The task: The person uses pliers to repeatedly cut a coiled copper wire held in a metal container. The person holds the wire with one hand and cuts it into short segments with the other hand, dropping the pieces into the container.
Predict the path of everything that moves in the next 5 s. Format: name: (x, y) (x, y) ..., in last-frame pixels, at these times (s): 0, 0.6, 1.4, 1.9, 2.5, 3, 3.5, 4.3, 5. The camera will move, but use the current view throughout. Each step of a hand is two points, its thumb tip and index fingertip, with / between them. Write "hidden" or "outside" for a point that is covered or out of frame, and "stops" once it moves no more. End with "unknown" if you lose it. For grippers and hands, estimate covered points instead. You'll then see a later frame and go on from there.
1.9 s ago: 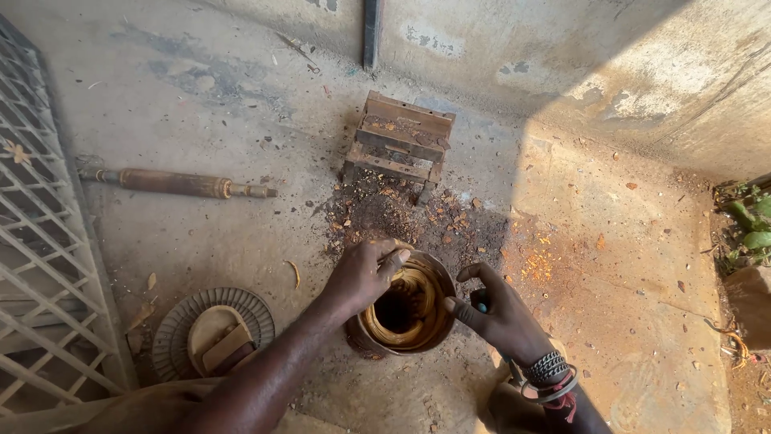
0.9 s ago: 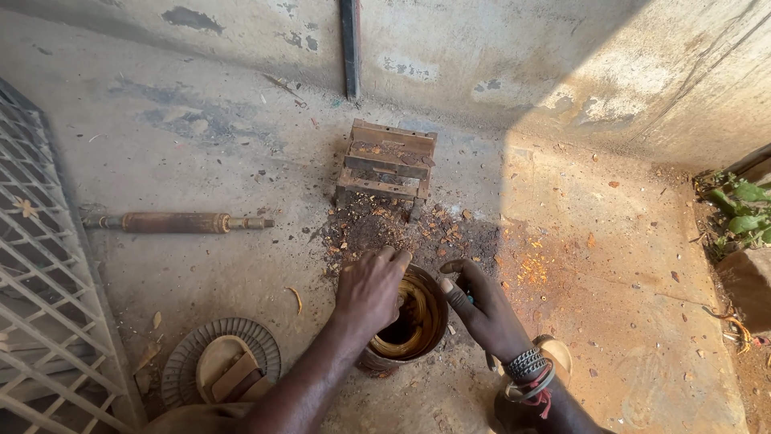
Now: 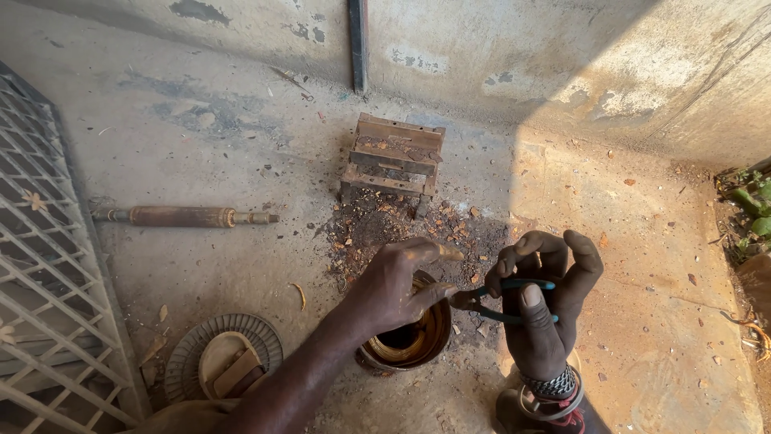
teal-handled cutting pliers: (496, 300) (436, 257) (413, 257) (411, 259) (415, 260) (411, 261) (412, 259) (417, 255) (419, 251)
left hand: (454, 290)/(443, 255) (428, 260)/(417, 261) (386, 257)/(382, 252) (388, 259)/(381, 257) (384, 272)/(383, 260) (381, 265)/(376, 254) (375, 269)/(378, 251) (388, 270)/(387, 262) (416, 271)/(394, 209)
right hand: (529, 287)/(571, 231) (448, 269)/(460, 255) (446, 243)/(448, 235) (441, 242)/(443, 236) (442, 243)/(445, 235) (428, 251)/(433, 245) (436, 251)/(438, 240) (422, 247)/(425, 244) (395, 299)/(434, 235)

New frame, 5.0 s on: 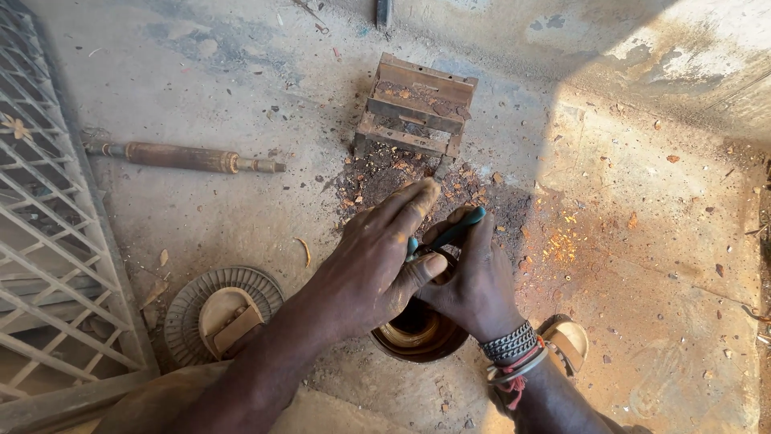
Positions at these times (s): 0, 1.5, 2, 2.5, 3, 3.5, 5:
teal-handled cutting pliers: (443, 237) (513, 256) (504, 263) (547, 250) (512, 251) (486, 269) (470, 274)
left hand: (439, 264)/(419, 187) (397, 283)/(396, 288) (396, 282)/(395, 289) (354, 199)/(334, 152) (479, 242)/(489, 228) (471, 225)/(478, 198) (448, 252)/(454, 194)
right hand: (408, 285)/(461, 218) (485, 276)/(508, 257) (479, 285)/(502, 260) (532, 241)/(539, 236) (507, 272)/(513, 257) (503, 298)/(505, 293) (479, 292)/(486, 292)

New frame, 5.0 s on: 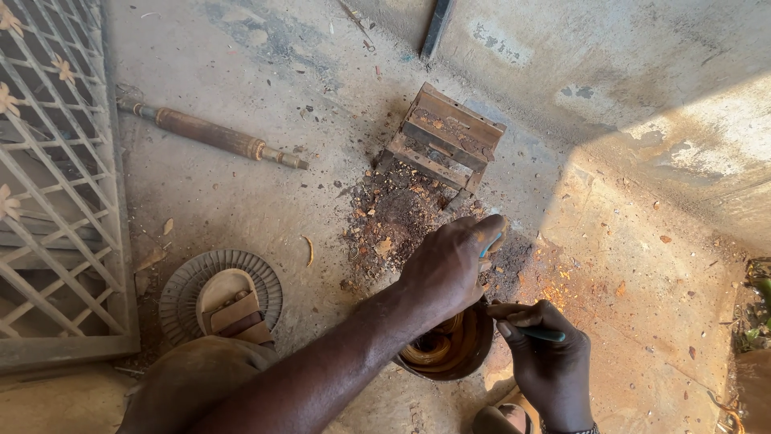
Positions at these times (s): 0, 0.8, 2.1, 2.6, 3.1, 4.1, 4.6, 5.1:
teal-handled cutting pliers: (496, 304) (501, 307) (544, 333) (561, 336) (553, 345) (501, 306) (496, 301) (489, 300)
rusty metal cylinder with copper coil: (443, 335) (443, 335) (436, 324) (426, 325) (451, 321) stops
left hand: (478, 279)/(496, 227) (500, 267)/(515, 253) (445, 296)/(436, 300) (433, 306)/(431, 303) (539, 361)/(516, 332) (504, 248)/(494, 237) (498, 247)/(493, 236) (474, 248)/(494, 222)
right hand: (501, 323)/(508, 324) (534, 291)/(523, 231) (524, 316)/(526, 334) (551, 302)/(547, 312) (626, 324)/(610, 352) (525, 336)/(532, 331) (520, 327)/(525, 322) (516, 326)/(522, 317)

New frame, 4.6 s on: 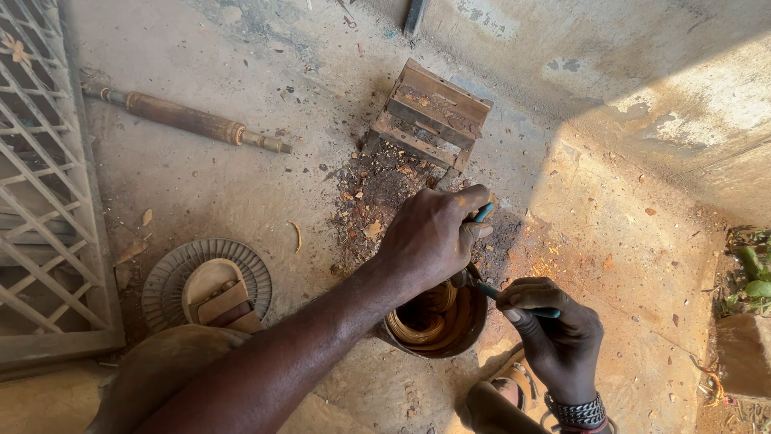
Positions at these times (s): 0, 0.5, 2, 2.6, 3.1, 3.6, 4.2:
teal-handled cutting pliers: (482, 282) (476, 281) (495, 277) (544, 293) (551, 299) (503, 296) (498, 309)
left hand: (483, 227)/(478, 216) (460, 229)/(480, 201) (446, 257)/(450, 201) (436, 275)/(432, 276) (425, 249)/(431, 238) (430, 263)/(444, 262) (397, 268)/(404, 260)
right hand: (507, 307)/(512, 302) (503, 306)/(508, 297) (546, 280)/(507, 272) (517, 274)/(519, 293) (518, 284)/(527, 287) (470, 296)/(499, 289) (473, 303)/(475, 282)

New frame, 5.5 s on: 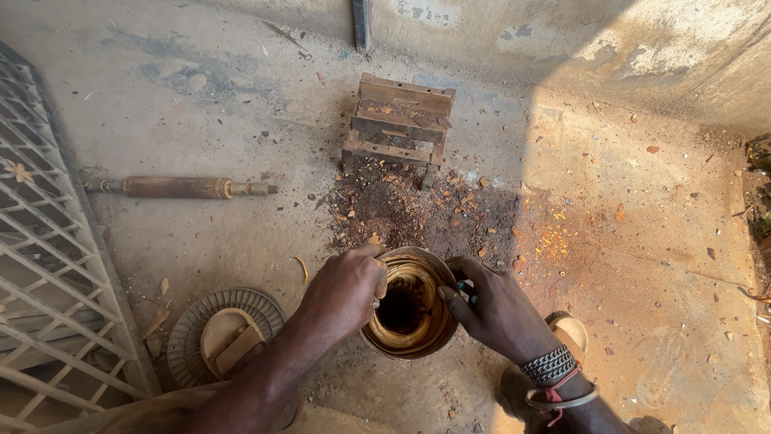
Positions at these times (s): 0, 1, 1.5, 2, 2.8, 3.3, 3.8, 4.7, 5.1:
teal-handled cutting pliers: (466, 292) (464, 294) (490, 266) (474, 299) (434, 269) (425, 270) (414, 268) (518, 280) (447, 294)
rusty metal cylinder with copper coil: (407, 303) (412, 306) (410, 306) (385, 306) (408, 297) (418, 294) (411, 295) (415, 291) (418, 294)
left hand: (361, 288)/(373, 294) (391, 289)/(385, 295) (407, 298)/(412, 275) (457, 286)/(451, 275) (390, 301)/(383, 283) (383, 283)/(385, 293) (384, 286)/(383, 295) (387, 279)/(386, 283) (390, 297)/(383, 289)
right hand: (441, 292)/(445, 271) (452, 292)/(440, 263) (471, 260)/(481, 247) (480, 301)/(475, 303) (456, 287)/(450, 208) (455, 287)/(438, 222) (470, 256)/(426, 226) (522, 272)/(502, 233) (466, 307)/(478, 235)

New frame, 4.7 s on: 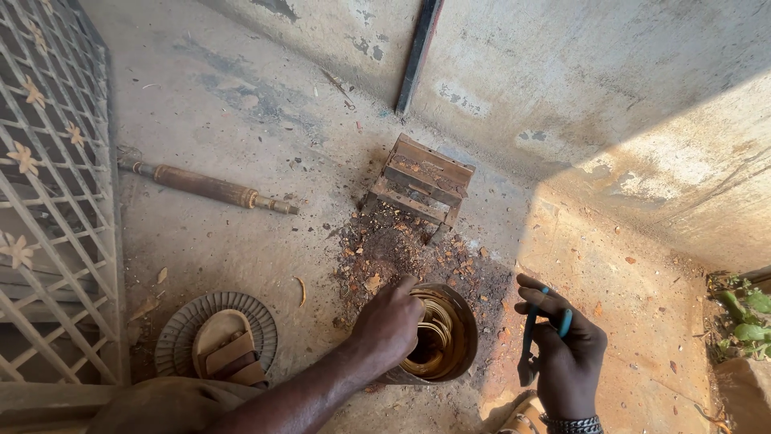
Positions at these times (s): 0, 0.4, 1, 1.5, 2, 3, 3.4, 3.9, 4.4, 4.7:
teal-handled cutting pliers: (536, 338) (491, 330) (451, 314) (465, 326) (482, 337) (510, 354) (516, 355) (512, 355) (509, 358) (506, 357)
left hand: (407, 318)/(406, 321) (407, 335)/(402, 326) (415, 350)/(400, 326) (407, 335)/(404, 326) (407, 309)/(427, 286) (406, 311)/(405, 312) (413, 312)/(415, 305) (407, 317)/(407, 317) (408, 318)/(419, 305) (413, 314)/(413, 316)
right hand: (540, 332)/(528, 294) (502, 345)/(529, 283) (447, 329)/(459, 287) (520, 288)/(494, 283) (437, 322)/(458, 273) (494, 307)/(506, 292) (510, 307)/(517, 291) (505, 310)/(510, 292) (498, 311)/(503, 292) (494, 313)/(499, 293)

